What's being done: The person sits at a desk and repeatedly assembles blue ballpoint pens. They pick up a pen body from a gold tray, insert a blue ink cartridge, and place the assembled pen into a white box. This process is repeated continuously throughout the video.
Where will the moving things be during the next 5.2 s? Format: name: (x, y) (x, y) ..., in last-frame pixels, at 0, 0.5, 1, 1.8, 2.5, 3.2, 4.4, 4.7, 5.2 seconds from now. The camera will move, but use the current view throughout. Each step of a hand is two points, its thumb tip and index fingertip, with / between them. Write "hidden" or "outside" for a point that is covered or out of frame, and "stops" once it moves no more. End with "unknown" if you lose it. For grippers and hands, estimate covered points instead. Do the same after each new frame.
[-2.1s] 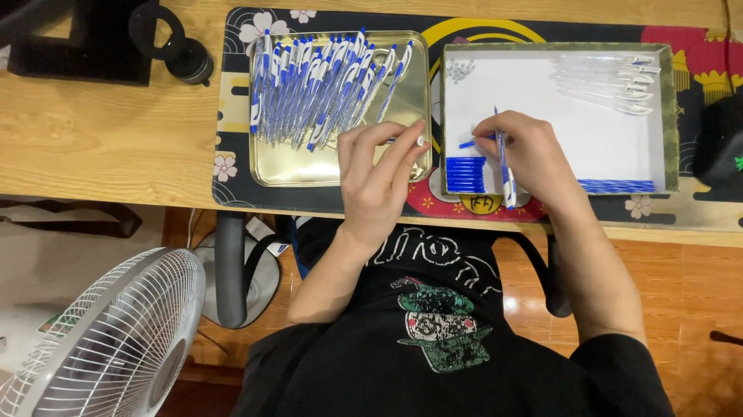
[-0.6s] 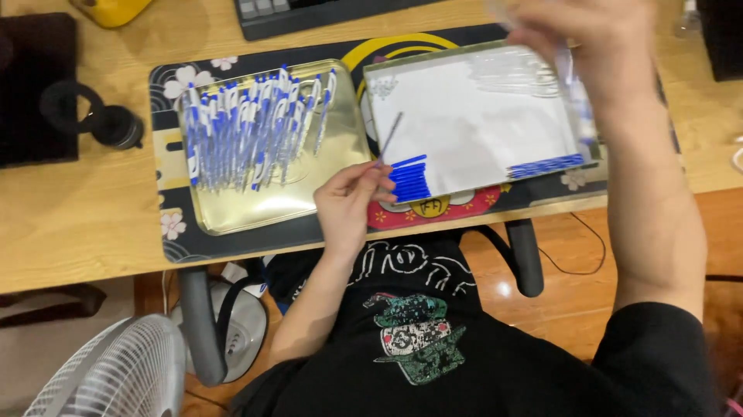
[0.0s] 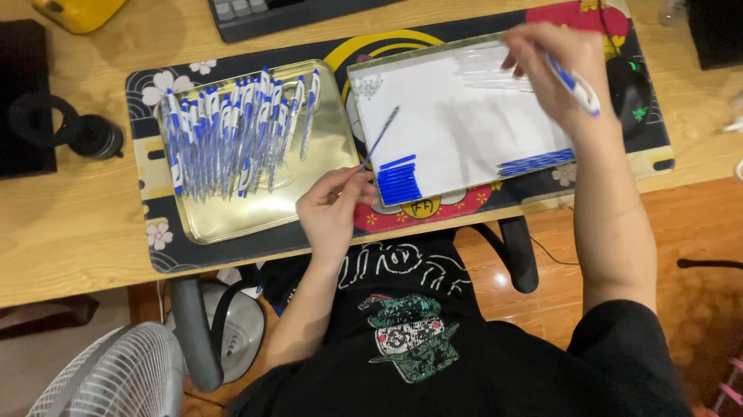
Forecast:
blue and white ballpoint pen: (569, 81) (463, 101) (421, 109) (539, 162) (551, 165) (435, 179) (423, 215) (433, 239) (475, 216)
blue ink refill: (380, 139) (341, 137) (290, 124) (513, 141) (535, 147) hidden hidden hidden hidden
clear ballpoint pen with white clip: (310, 111) (310, 111) (310, 111) (310, 111) (316, 116) (379, 162) (336, 179) (347, 181) (349, 176)
left hand: (360, 178)/(362, 171) (326, 177)/(322, 168) (287, 172)/(285, 166) (312, 143)/(311, 137) (302, 148)/(297, 140) (366, 198)/(363, 175) (331, 193)/(311, 182) (350, 193)/(325, 190) (341, 180)/(340, 168)
right hand: (508, 37)/(506, 42) (405, 82)/(406, 107) (379, 94)/(377, 105) (525, 142)/(521, 141) (525, 147)/(520, 135) (368, 160)/(364, 136) (349, 186)/(349, 186) (362, 187)/(352, 179) (425, 169)/(431, 158)

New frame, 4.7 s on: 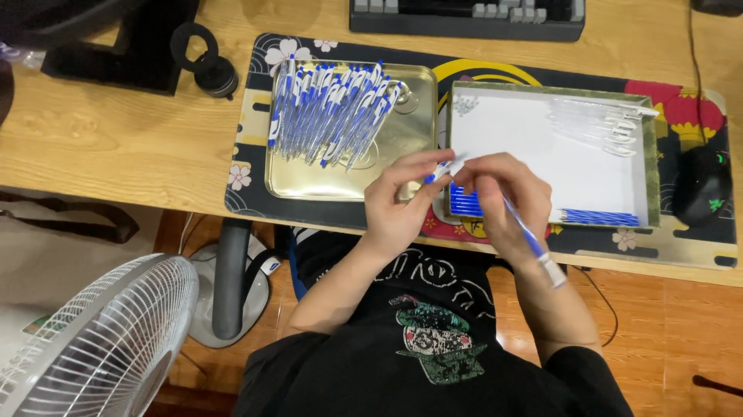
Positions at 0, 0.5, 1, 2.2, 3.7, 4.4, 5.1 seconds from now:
blue and white ballpoint pen: (528, 235) (582, 222) (497, 189) (731, 163) (505, 117) (592, 213) (618, 238)
clear ballpoint pen with white clip: (446, 169) (445, 166) (414, 150) (663, 97) (619, 108) stops
blue pen plunger: hidden (530, 164) (473, 169) stops
blue ink refill: hidden hidden hidden (500, 155) (429, 122) (581, 176) (591, 210)
left hand: (457, 176)/(441, 164) (447, 164)/(456, 151) (420, 153)/(419, 138) (472, 181)/(471, 174) (410, 151)/(404, 146) (398, 140)/(389, 123) (398, 143)/(388, 122)
right hand: (477, 171)/(464, 164) (549, 168)/(551, 162) (487, 175)/(482, 163) (717, 82)/(679, 77) (469, 105)/(478, 121) (604, 193)/(570, 169) (599, 207)/(587, 196)

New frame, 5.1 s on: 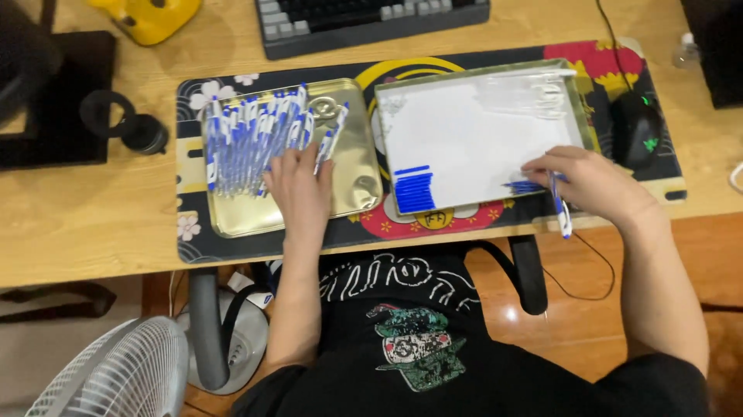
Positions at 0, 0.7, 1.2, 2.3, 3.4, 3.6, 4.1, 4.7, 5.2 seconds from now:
blue and white ballpoint pen: (558, 203) (469, 222) (436, 230) (468, 190) (461, 189) (457, 197) (486, 165) (528, 125) (512, 160)
clear ballpoint pen with white clip: (330, 139) (346, 187) (363, 190) (393, 166) (360, 182) (392, 149) (448, 111) (511, 81) (523, 80)
blue pen plunger: hidden hidden hidden (416, 158) (403, 182) (403, 176) stops
left hand: (330, 160)/(315, 142) (344, 183)/(337, 146) (358, 193)/(343, 165) (388, 171)/(393, 156) (370, 174)/(369, 160) (368, 161)/(358, 150) (397, 172)/(402, 152) (393, 169)/(397, 150) (400, 170)/(400, 155)
right hand: (533, 178)/(523, 169) (423, 185)/(385, 178) (372, 200)/(378, 191) (423, 151)/(420, 150) (414, 165)/(404, 170) (404, 169)/(391, 162) (436, 111)/(436, 113) (522, 95)/(514, 94) (463, 128)/(445, 115)

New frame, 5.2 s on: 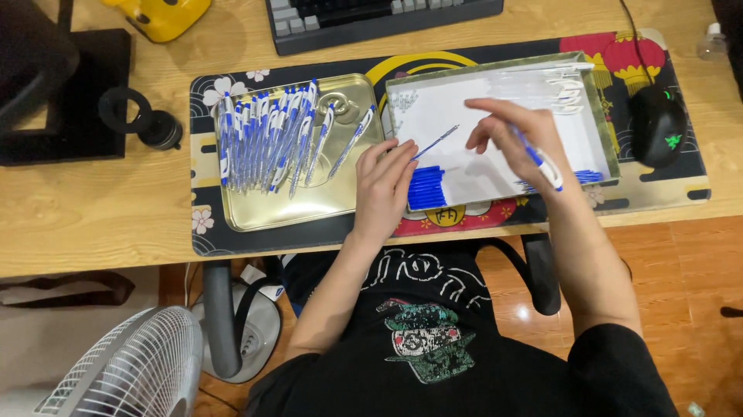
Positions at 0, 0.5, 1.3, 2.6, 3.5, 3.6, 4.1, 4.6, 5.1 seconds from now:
blue and white ballpoint pen: (533, 153) (490, 111) (467, 115) (570, 194) (598, 230) (598, 228) (543, 217) (546, 214) (545, 158)
blue ink refill: (432, 145) (406, 133) (383, 121) (542, 173) hidden hidden hidden hidden hidden
clear ballpoint pen with white clip: (352, 141) (352, 141) (352, 141) (352, 141) (352, 141) (352, 141) (352, 141) (352, 141) (365, 127)
left hand: (415, 163)/(416, 147) (390, 157)/(388, 145) (374, 152)/(371, 139) (426, 205)/(410, 192) (386, 240)/(397, 231) (378, 240)/(395, 229) (355, 242)/(370, 232) (444, 316)/(451, 304) (349, 139)/(352, 108)
right hand: (482, 120)/(464, 107) (437, 91)/(430, 102) (421, 87)/(411, 89) (553, 151)/(543, 158) (602, 205)/(611, 194) (601, 200)/(610, 191) (530, 179)/(529, 168) (522, 178)/(532, 166) (497, 158)/(490, 155)

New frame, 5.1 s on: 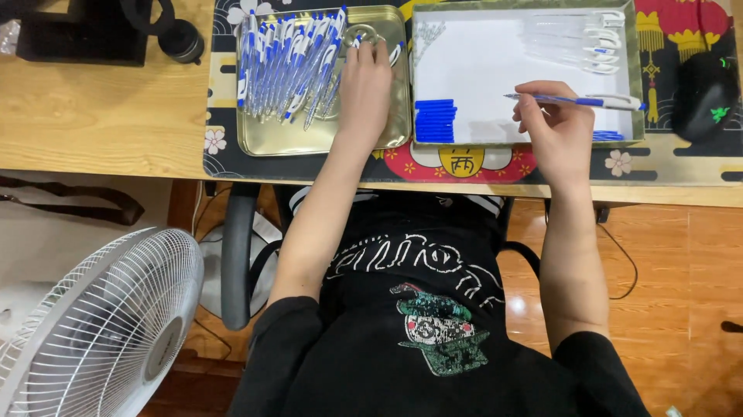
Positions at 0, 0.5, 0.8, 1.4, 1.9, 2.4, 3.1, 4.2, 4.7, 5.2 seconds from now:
blue and white ballpoint pen: (577, 101) (572, 134) (556, 185) (546, 185) (543, 188) (546, 201) (589, 176) (472, 108) (502, 122) (648, 94)
clear ballpoint pen with white clip: (389, 63) (462, 110) (458, 130) (462, 136) (467, 137) (478, 147) (478, 147) (391, 123) (459, 88) (619, 31)
blue pen plunger: hidden hidden hidden hidden hidden hidden (527, 134) (448, 98) stops
left hand: (370, 76)/(378, 40) (466, 130)/(457, 103) (458, 129)/(459, 104) (461, 134)/(462, 119) (476, 138)/(470, 126) (489, 154)/(479, 144) (501, 141)/(493, 131) (379, 103)/(377, 93) (402, 107)/(399, 95) (469, 138)/(474, 124)
right hand: (524, 98)/(517, 95) (508, 119)/(506, 115) (490, 151)/(495, 146) (490, 143)/(489, 143) (494, 145)/(493, 145) (508, 158)/(512, 147) (552, 130)/(549, 120) (447, 94)/(444, 89) (453, 93)/(448, 84) (605, 37)/(594, 32)

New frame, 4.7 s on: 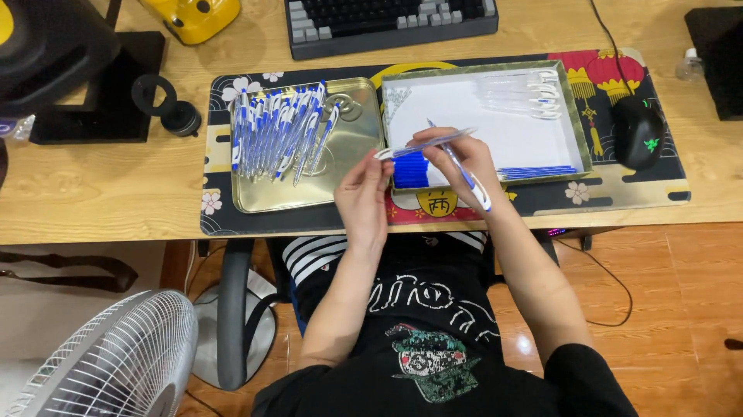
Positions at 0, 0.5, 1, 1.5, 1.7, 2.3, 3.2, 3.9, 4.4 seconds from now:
blue and white ballpoint pen: (461, 169) (565, 142) (540, 107) (495, 146) (488, 108) (524, 134) (633, 145) (629, 158) (613, 158)
clear ballpoint pen with white clip: (424, 144) (536, 96) (519, 80) hidden hidden hidden hidden hidden hidden
blue ink refill: hidden (458, 160) (442, 150) (432, 153) (403, 146) (386, 138) (515, 148) (532, 158) (547, 164)
left hand: (377, 162)/(374, 153) (437, 184)/(440, 172) (429, 180)/(430, 167) (421, 176)/(420, 165) (395, 182)/(394, 169) (379, 177)/(380, 165) (488, 156)/(488, 157) (529, 156)/(532, 157) (540, 170)/(538, 167)
right hand: (418, 149)/(413, 142) (524, 102)/(517, 98) (528, 87)/(531, 79) (445, 128)/(441, 131) (446, 90)/(448, 107) (506, 118)/(508, 118) (618, 97)/(603, 104) (620, 111)/(601, 118) (601, 117)/(585, 124)

